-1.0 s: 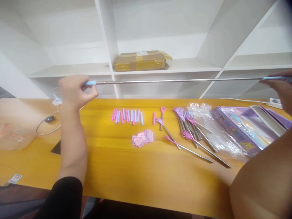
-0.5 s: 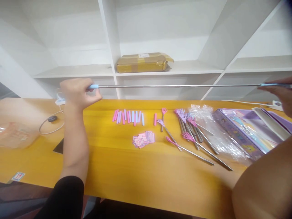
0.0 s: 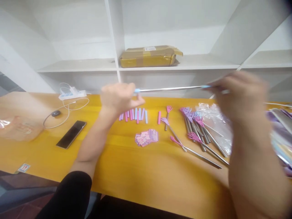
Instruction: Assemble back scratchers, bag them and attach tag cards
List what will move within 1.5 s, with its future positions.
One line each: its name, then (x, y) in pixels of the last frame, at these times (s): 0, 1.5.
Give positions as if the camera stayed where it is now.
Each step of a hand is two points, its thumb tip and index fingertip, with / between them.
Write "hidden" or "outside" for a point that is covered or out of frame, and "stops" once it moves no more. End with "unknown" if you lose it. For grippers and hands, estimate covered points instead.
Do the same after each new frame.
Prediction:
blue telescopic back scratcher with blue handle: (169, 89) (154, 104)
left hand: (126, 94)/(120, 96) (141, 107)/(135, 108)
right hand: (204, 87)/(205, 93) (170, 104)/(174, 109)

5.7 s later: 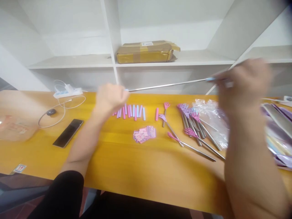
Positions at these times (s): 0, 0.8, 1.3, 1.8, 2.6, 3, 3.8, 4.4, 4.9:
blue telescopic back scratcher with blue handle: (167, 85) (145, 100) (138, 91) (137, 88) (166, 96) (164, 95) (170, 109) (168, 103) (166, 101)
clear plastic bag: hidden hidden hidden hidden (160, 61) (164, 81) (80, 30) (110, 59) (136, 84)
left hand: (123, 94)/(118, 101) (139, 104)/(133, 109) (132, 96)/(126, 101) (131, 93)/(134, 87) (171, 117)/(168, 119) (173, 119)/(167, 122) (127, 72)/(121, 73) (140, 80)/(135, 82) (148, 87)/(145, 85)

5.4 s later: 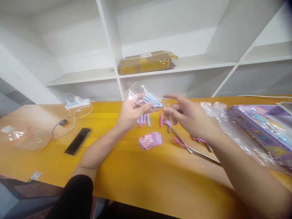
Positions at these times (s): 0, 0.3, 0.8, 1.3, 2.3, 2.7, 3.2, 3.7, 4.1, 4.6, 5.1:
blue telescopic back scratcher with blue handle: (164, 107) (154, 100) (146, 99) (142, 100) (142, 97) (147, 95) (147, 92) (147, 92) (148, 91) (149, 89) (146, 89)
clear plastic bag: (139, 96) (127, 88) (117, 91) (128, 96) (140, 94) (144, 91) (144, 87) (143, 86) (143, 79) (144, 77) (138, 71)
left hand: (152, 101)/(148, 97) (140, 90)/(139, 90) (149, 96)/(148, 96) (156, 102)/(155, 105) (159, 109)/(157, 111) (158, 106)/(155, 103) (163, 122)/(157, 105) (163, 121)/(156, 108) (162, 117)/(160, 106) (162, 121)/(160, 110) (161, 126)/(162, 112)
right hand: (162, 107)/(162, 101) (166, 106)/(171, 118) (166, 107)/(166, 107) (168, 115)/(175, 112) (161, 118)/(157, 120) (162, 113)/(162, 117) (162, 112)/(165, 116) (161, 113)/(165, 116) (159, 112)/(164, 107) (159, 114)/(165, 121) (163, 116)/(169, 127)

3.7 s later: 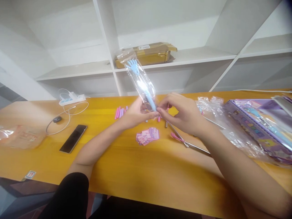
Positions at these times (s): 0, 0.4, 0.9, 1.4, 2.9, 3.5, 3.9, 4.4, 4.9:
blue telescopic back scratcher with blue handle: (144, 87) (146, 85) (147, 83) (143, 83) (139, 142) (140, 142) (140, 142) (140, 142) (141, 140)
clear plastic bag: (140, 80) (141, 73) (141, 69) (135, 63) (140, 137) (141, 136) (141, 137) (141, 137) (142, 134)
pink and purple tag card: hidden hidden hidden hidden hidden hidden (154, 131) (158, 115) (153, 121)
left hand: (161, 117)/(154, 103) (160, 113)/(158, 101) (160, 117)/(158, 106) (159, 123)/(160, 107) (143, 117)/(144, 110) (144, 115)/(146, 107) (143, 113)/(146, 108) (143, 112)/(145, 110) (144, 103)/(147, 104)
right hand: (159, 109)/(163, 112) (157, 108)/(162, 103) (157, 110)/(163, 117) (161, 112)/(167, 123) (158, 135)/(158, 133) (159, 136)/(157, 129) (157, 134)/(159, 130) (157, 119)/(157, 119) (160, 120)/(160, 122)

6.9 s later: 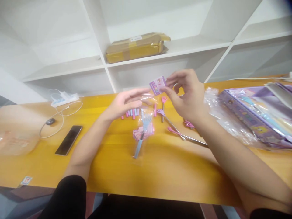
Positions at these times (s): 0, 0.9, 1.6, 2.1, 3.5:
blue telescopic back scratcher with blue handle: (142, 136) (142, 138) (142, 136) (141, 135) (135, 134)
clear plastic bag: (143, 128) (144, 127) (144, 126) (142, 128) (136, 128)
pink and purple tag card: (158, 85) (149, 103) (149, 102) (147, 102) (140, 101)
left hand: (144, 105)/(151, 91) (143, 105)/(150, 89) (146, 109)/(151, 84) (147, 113)/(153, 97) (136, 106)/(137, 105)
right hand: (161, 88)/(164, 80) (156, 99)/(151, 98) (151, 102)/(152, 91) (149, 111)/(154, 107) (142, 118)/(146, 121)

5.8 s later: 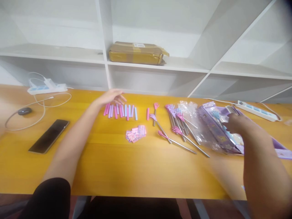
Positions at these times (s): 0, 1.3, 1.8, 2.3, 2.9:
metal scratcher rod with blue claw, no handle: hidden (180, 109) (183, 88) (146, 110) (150, 109)
left hand: (122, 91)/(125, 94) (103, 98)/(105, 97) (103, 98)/(105, 97) (106, 95)/(105, 95) (110, 98)/(109, 97)

